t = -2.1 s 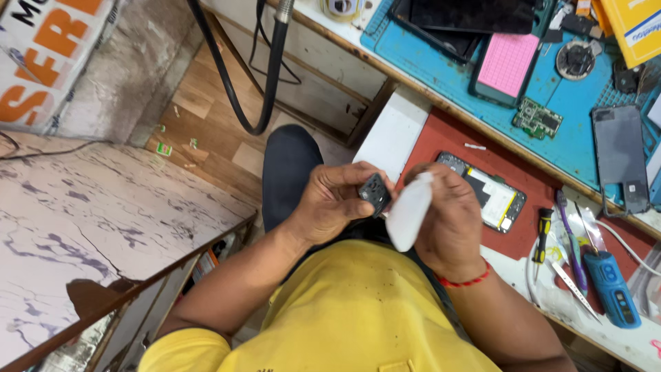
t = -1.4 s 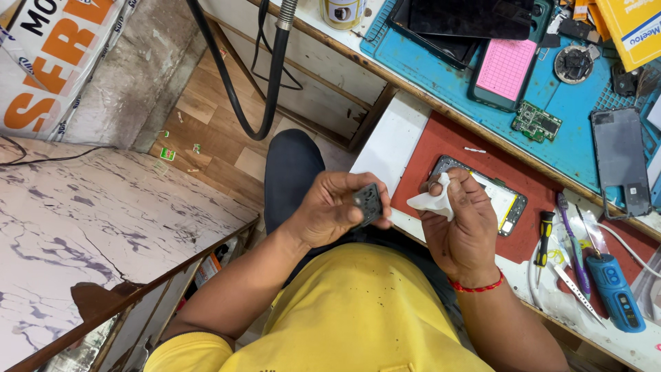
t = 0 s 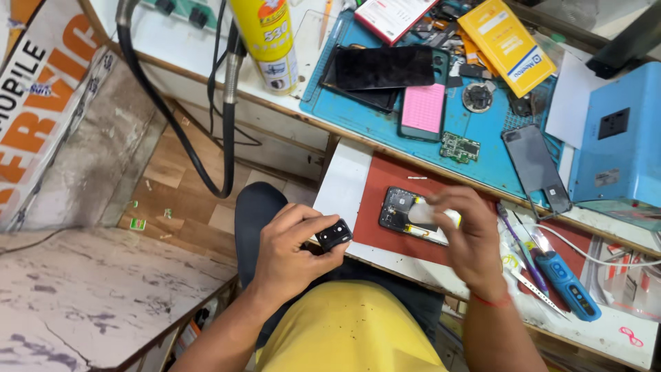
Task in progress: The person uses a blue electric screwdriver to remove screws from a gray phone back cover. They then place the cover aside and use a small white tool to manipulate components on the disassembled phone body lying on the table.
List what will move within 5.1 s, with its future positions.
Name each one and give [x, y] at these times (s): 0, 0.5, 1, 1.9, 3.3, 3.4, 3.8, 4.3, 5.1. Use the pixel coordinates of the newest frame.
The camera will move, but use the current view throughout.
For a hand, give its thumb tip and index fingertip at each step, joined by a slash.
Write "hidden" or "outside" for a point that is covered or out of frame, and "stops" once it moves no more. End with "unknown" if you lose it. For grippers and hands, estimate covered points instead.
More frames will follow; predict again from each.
white cleaning cloth: [423, 213] [528, 230] stops
small black camera lens cover: [334, 236] [392, 225] [402, 233] [395, 213] [401, 208] [408, 207] [418, 209] stops
gray phone back cover: [536, 170] [536, 170] [536, 170] [536, 170] [536, 170] [536, 170] [544, 161] [494, 191] [411, 209]
blue electric screwdriver: [567, 284] [567, 284] [567, 284] [567, 284] [567, 284] [567, 284] [567, 284] [567, 284] [556, 258]
left hand: [342, 242]/[337, 217] [388, 243]/[384, 223] [388, 243]/[382, 212] [384, 225]/[386, 204] [381, 222]/[386, 205] [381, 222]/[388, 204] [386, 230]/[387, 206] [381, 224]/[386, 210] [380, 228]/[378, 210]
right hand: [435, 218]/[435, 213] [449, 256]/[467, 239] [409, 241]/[413, 234] [399, 226]/[401, 208] [399, 225]/[400, 211] [413, 226]/[417, 209] [525, 206]/[556, 186] [526, 234]/[523, 249] [537, 266]/[560, 262]

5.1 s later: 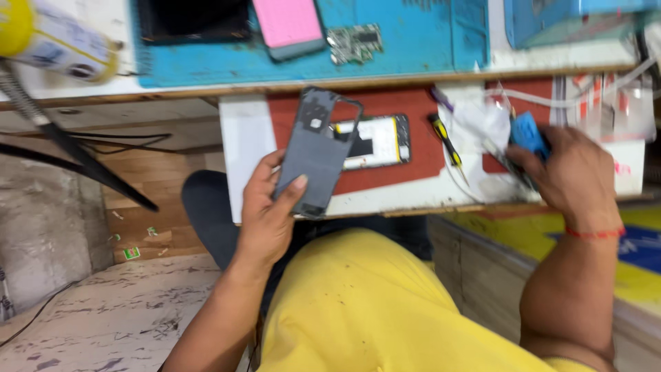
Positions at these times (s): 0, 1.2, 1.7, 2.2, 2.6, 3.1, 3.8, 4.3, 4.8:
gray phone back cover: [317, 153] [268, 126] [285, 135] [283, 136] [282, 142] [283, 144] [280, 144] [276, 143] [269, 136]
blue electric screwdriver: [530, 139] [379, 149] [377, 173] [372, 186] [372, 185] [371, 186] [366, 193] [361, 201] [356, 205]
left hand: [300, 184]/[297, 161] [262, 159]/[265, 134] [272, 162]/[277, 138] [273, 166]/[277, 142] [274, 168]/[279, 143] [275, 169]/[281, 144] [275, 171]/[280, 147] [271, 170]/[276, 146] [267, 166]/[271, 143]
right hand: [512, 154]/[540, 140] [385, 155]/[374, 118] [391, 176]/[375, 145] [386, 193]/[368, 161] [386, 186]/[369, 157] [382, 195]/[366, 162] [378, 201]/[365, 168] [372, 208]/[356, 177] [368, 211]/[353, 180]

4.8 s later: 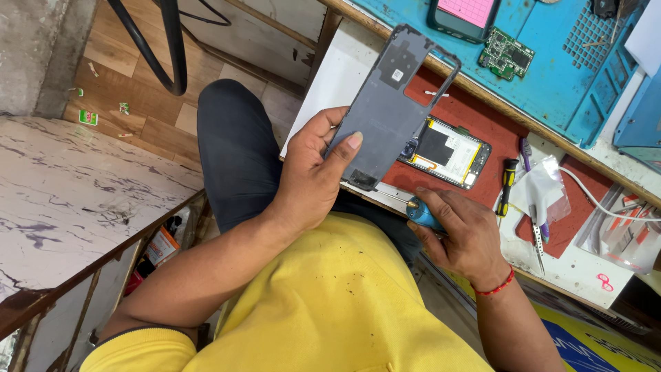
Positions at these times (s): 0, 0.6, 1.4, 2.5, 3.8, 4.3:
gray phone back cover: [387, 109] [389, 121] [314, 99] [305, 84] [308, 89] [312, 93]
blue electric screwdriver: [422, 214] [418, 217] [428, 210] [402, 215] [406, 223] [398, 223]
left hand: [357, 136]/[364, 115] [351, 152]/[382, 134] [328, 142]/[361, 117] [301, 104]/[362, 94] [282, 116]/[354, 99] [284, 116]/[356, 101]
right hand: [412, 223]/[419, 188] [408, 224]/[415, 190] [415, 218]/[425, 182] [388, 224]/[402, 184] [393, 234]/[403, 193] [386, 236]/[394, 194]

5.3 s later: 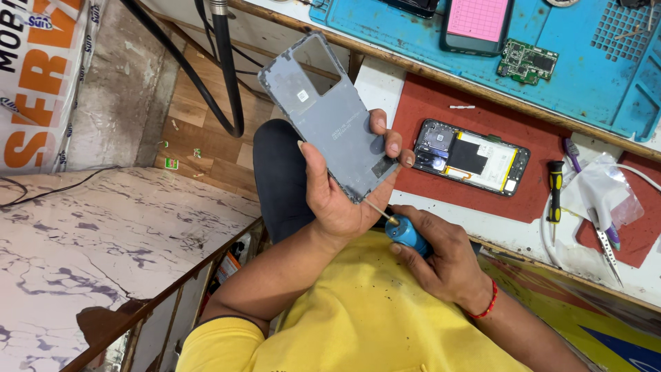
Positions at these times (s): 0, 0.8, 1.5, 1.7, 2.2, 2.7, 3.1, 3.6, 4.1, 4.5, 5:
gray phone back cover: [329, 118] [320, 116] [330, 118] [333, 118] [324, 122] [328, 122] [302, 135] [294, 141] [328, 144] [368, 183] [369, 187]
blue electric screwdriver: [406, 234] [414, 235] [414, 239] [416, 238] [404, 243] [403, 242] [398, 240] [396, 237] [428, 229] [424, 183] [410, 198]
left hand: [298, 144]/[359, 116] [291, 149]/[352, 117] [300, 148]/[360, 118] [302, 146]/[365, 119] [295, 151]/[351, 112] [290, 152]/[353, 101] [286, 195]/[331, 107] [290, 201]/[318, 111] [300, 159]/[346, 98] [365, 194]/[376, 151] [370, 197]/[384, 163]
right hand: [395, 248]/[396, 210] [402, 249]/[404, 212] [403, 251]/[406, 212] [405, 251]/[406, 213] [394, 257]/[393, 220] [391, 256]/[392, 219] [387, 255]/[383, 219] [387, 252]/[378, 220] [416, 243]/[418, 203] [410, 194]/[422, 155] [396, 206]/[406, 168]

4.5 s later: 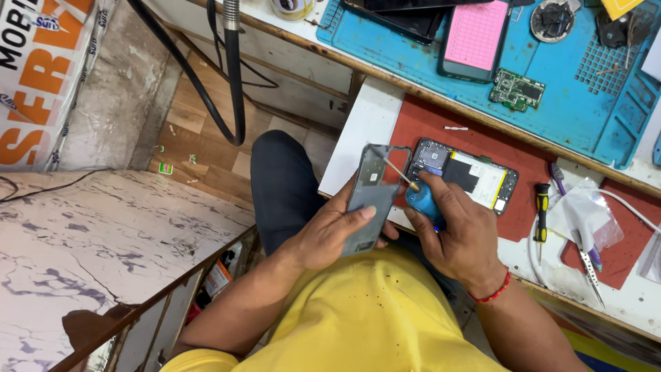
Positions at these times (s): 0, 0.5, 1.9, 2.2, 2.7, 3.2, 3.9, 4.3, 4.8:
gray phone back cover: [370, 199] [370, 204] [374, 206] [388, 210] [413, 181] [405, 192] [405, 184] [372, 193] [366, 212]
blue electric screwdriver: [423, 202] [409, 216] [412, 230] [426, 225] [422, 212] [447, 213] [559, 160] [487, 181] [455, 205]
left hand: [367, 210]/[378, 169] [371, 213]/[385, 181] [377, 213]/[386, 191] [369, 192]/[384, 186] [389, 176]/[400, 164] [391, 178]/[400, 166] [378, 159]/[385, 153] [395, 152]/[399, 161] [397, 182]/[398, 180]
right hand: [410, 212]/[422, 175] [396, 223]/[406, 187] [398, 238]/[399, 207] [415, 234]/[416, 201] [410, 219]/[420, 185] [434, 220]/[444, 183] [529, 186]/[552, 121] [474, 195]/[474, 157] [444, 228]/[433, 194]

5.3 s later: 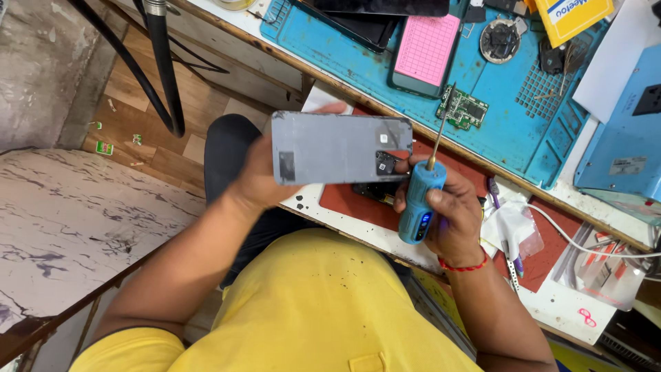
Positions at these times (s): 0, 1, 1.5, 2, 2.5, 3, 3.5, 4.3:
gray phone back cover: [341, 148] [284, 111] [284, 119] [284, 125] [272, 116] [255, 106] [265, 113] [279, 110]
blue electric screwdriver: [420, 202] [395, 202] [382, 213] [595, 192] [650, 217] [381, 208] [375, 220] [373, 223]
left hand: [326, 168]/[330, 115] [269, 110]/[322, 87] [274, 123]/[326, 96] [275, 130]/[322, 110] [256, 114]/[306, 89] [242, 112]/[298, 87] [253, 118]/[304, 97] [269, 116]/[319, 96]
right hand: [435, 196]/[413, 163] [381, 213]/[388, 173] [375, 229]/[379, 195] [549, 214]/[575, 177] [624, 270]/[636, 167] [368, 218]/[376, 183] [363, 225]/[371, 192] [361, 230]/[369, 196]

